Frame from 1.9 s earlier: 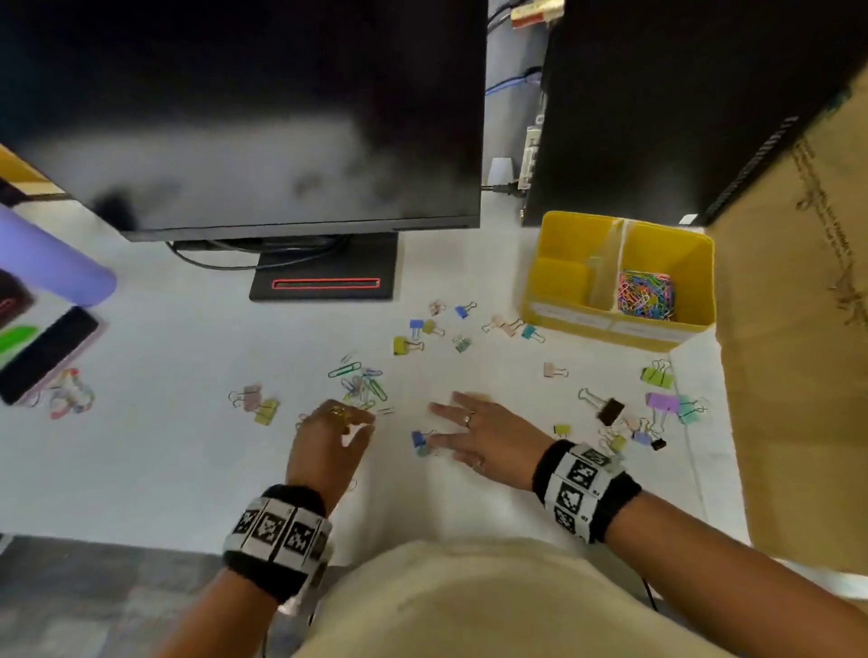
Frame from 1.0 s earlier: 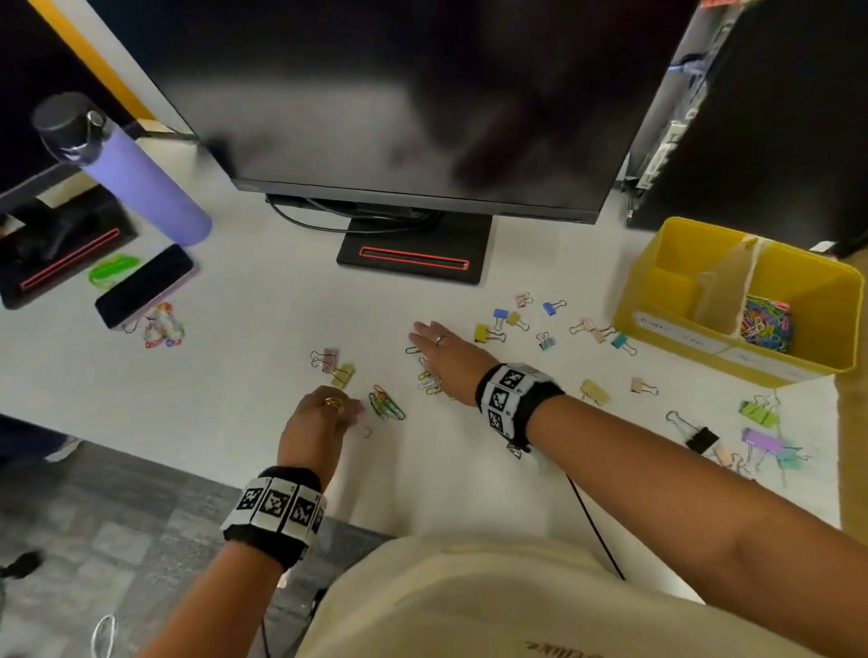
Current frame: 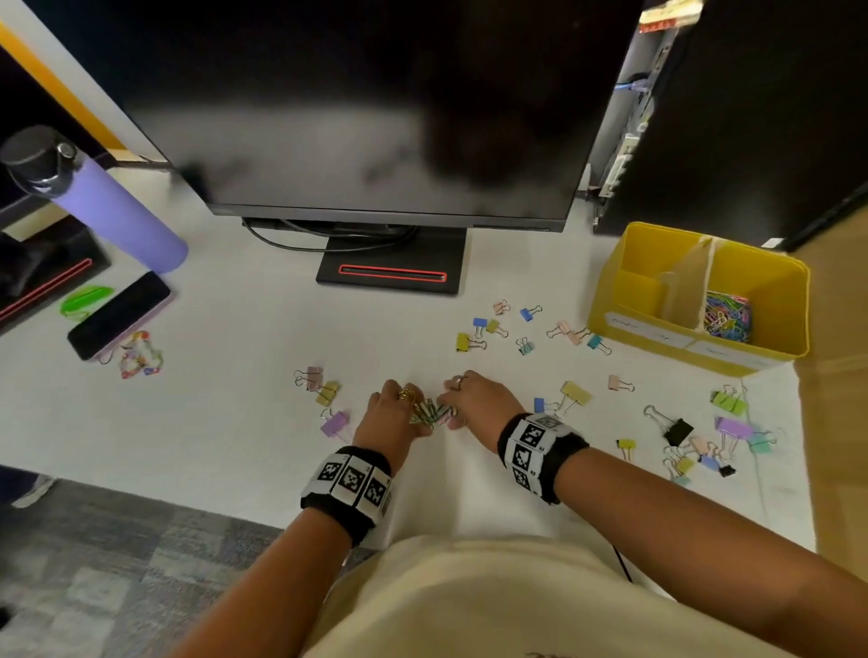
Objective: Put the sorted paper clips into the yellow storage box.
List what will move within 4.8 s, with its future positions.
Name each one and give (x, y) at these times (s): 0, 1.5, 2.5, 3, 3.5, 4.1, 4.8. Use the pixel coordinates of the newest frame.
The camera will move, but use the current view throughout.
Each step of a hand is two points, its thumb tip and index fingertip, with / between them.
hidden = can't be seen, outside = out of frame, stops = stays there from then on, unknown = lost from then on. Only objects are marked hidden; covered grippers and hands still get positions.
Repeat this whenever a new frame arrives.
bunch of colored paper clips: (430, 411) (753, 317) hidden hidden hidden hidden hidden
left hand: (427, 425)/(419, 395) (694, 306)/(693, 298) (449, 415)/(439, 375) (519, 491)/(487, 418) (483, 468)/(482, 441) (446, 521)/(451, 492) (442, 463)/(472, 433)
right hand: (454, 420)/(441, 397) (742, 338)/(737, 309) (545, 478)/(535, 456) (549, 513)/(532, 465) (526, 438)/(481, 411) (519, 434)/(500, 429) (557, 451)/(542, 418)

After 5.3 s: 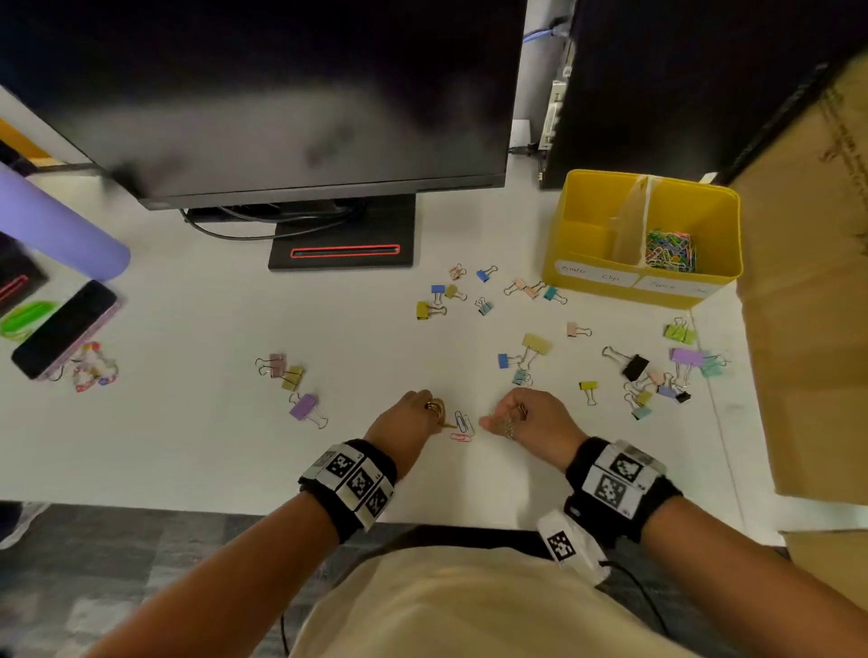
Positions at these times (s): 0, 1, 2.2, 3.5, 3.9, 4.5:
left hand: (427, 415)/(433, 411) (390, 400)/(400, 391) (398, 406)/(411, 404) (375, 474)/(383, 480) (514, 325)/(538, 323) (675, 250)/(676, 254)
right hand: (479, 421)/(498, 421) (482, 408)/(470, 407) (474, 410)/(466, 412) (451, 378)/(452, 363) (603, 317)/(579, 316) (734, 311)/(740, 275)

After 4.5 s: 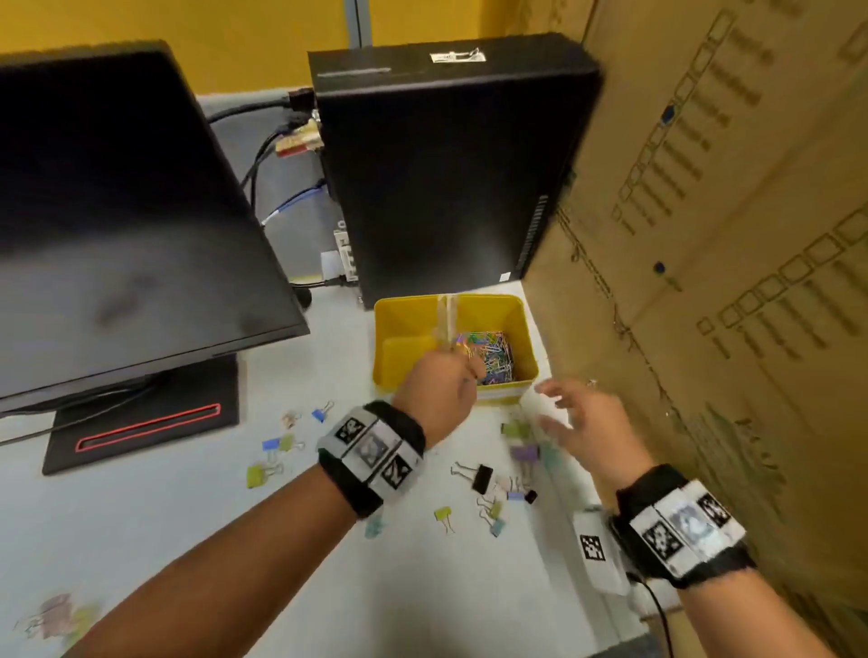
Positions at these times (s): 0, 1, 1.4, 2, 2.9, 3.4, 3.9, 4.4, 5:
large black binder clip: (481, 478) (438, 372) (419, 327) (391, 363) stops
large lime green binder clip: (515, 430) (484, 375) (470, 350) (396, 346) (396, 346) (396, 346) hidden hidden hidden
large purple binder clip: (523, 453) (516, 462) (454, 353) (387, 379) stops
small blue binder clip: (319, 414) (319, 414) (319, 414) (319, 415) (351, 418) (351, 418) hidden hidden hidden
left hand: (472, 374)/(478, 372) (422, 490)/(428, 460) (427, 340)/(435, 336) (335, 415)/(313, 390) (390, 489)/(375, 452) (361, 433)/(368, 434) (393, 323)/(401, 316) (357, 451)/(371, 419) (355, 458)/(366, 451)
right hand: (537, 416)/(533, 380) (504, 484)/(505, 457) (446, 384)/(439, 348) (471, 514)/(472, 438) (482, 509)/(471, 482) (451, 467)/(440, 454) (427, 347)/(419, 331) (432, 456)/(394, 429) (456, 495)/(426, 447)

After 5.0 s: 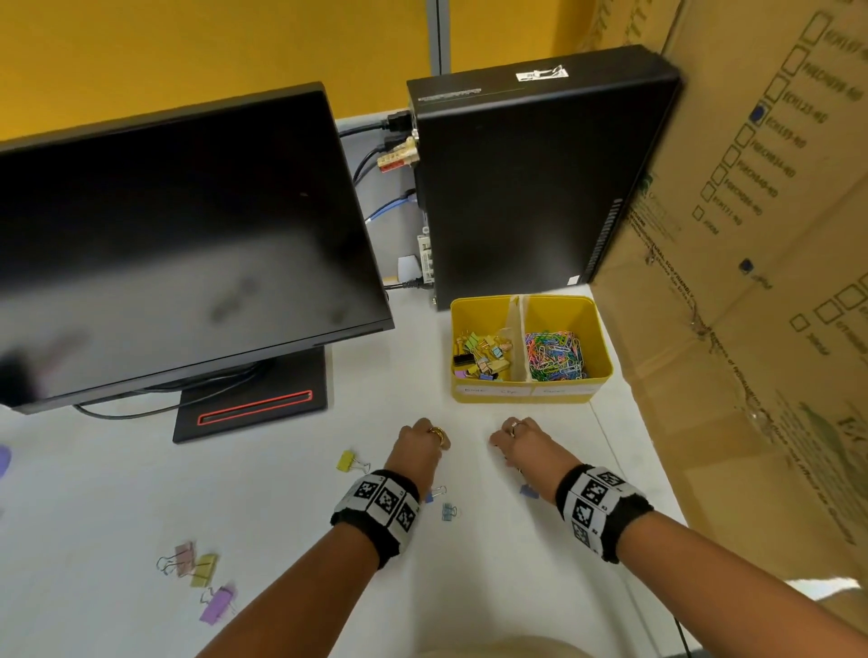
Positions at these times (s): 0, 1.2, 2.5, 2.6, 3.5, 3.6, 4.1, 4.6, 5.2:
large pink binder clip: (183, 559) (183, 559) (183, 559) (183, 559) (183, 559) (183, 559) (191, 566) (199, 573) (426, 361)
large yellow binder clip: (203, 570) (203, 570) (203, 570) (203, 570) (203, 570) (203, 570) (204, 574) (204, 578) (438, 361)
large purple binder clip: (217, 605) (217, 605) (217, 605) (217, 605) (217, 605) (217, 605) (217, 605) (261, 585) (493, 352)
small blue binder clip: (429, 497) (429, 497) hidden hidden (456, 375) (484, 334) hidden hidden hidden
small lavender binder clip: (529, 491) (529, 491) (424, 511) (423, 511) (482, 420) (503, 355) hidden hidden hidden
left hand: (431, 446)/(440, 441) (382, 453)/(369, 430) (393, 503)/(402, 486) (392, 501)/(398, 494) (461, 377)/(459, 380) (488, 334)/(484, 336) (217, 534)/(237, 507) (209, 590)/(223, 563) (452, 358)/(451, 348)
right hand: (527, 487)/(497, 440) (486, 365)/(480, 338) (446, 498)/(434, 489) (452, 497)/(438, 494) (480, 429)/(471, 421) (496, 363)/(495, 355) (365, 487)/(353, 482) (274, 576)/(259, 579) (497, 368)/(493, 356)

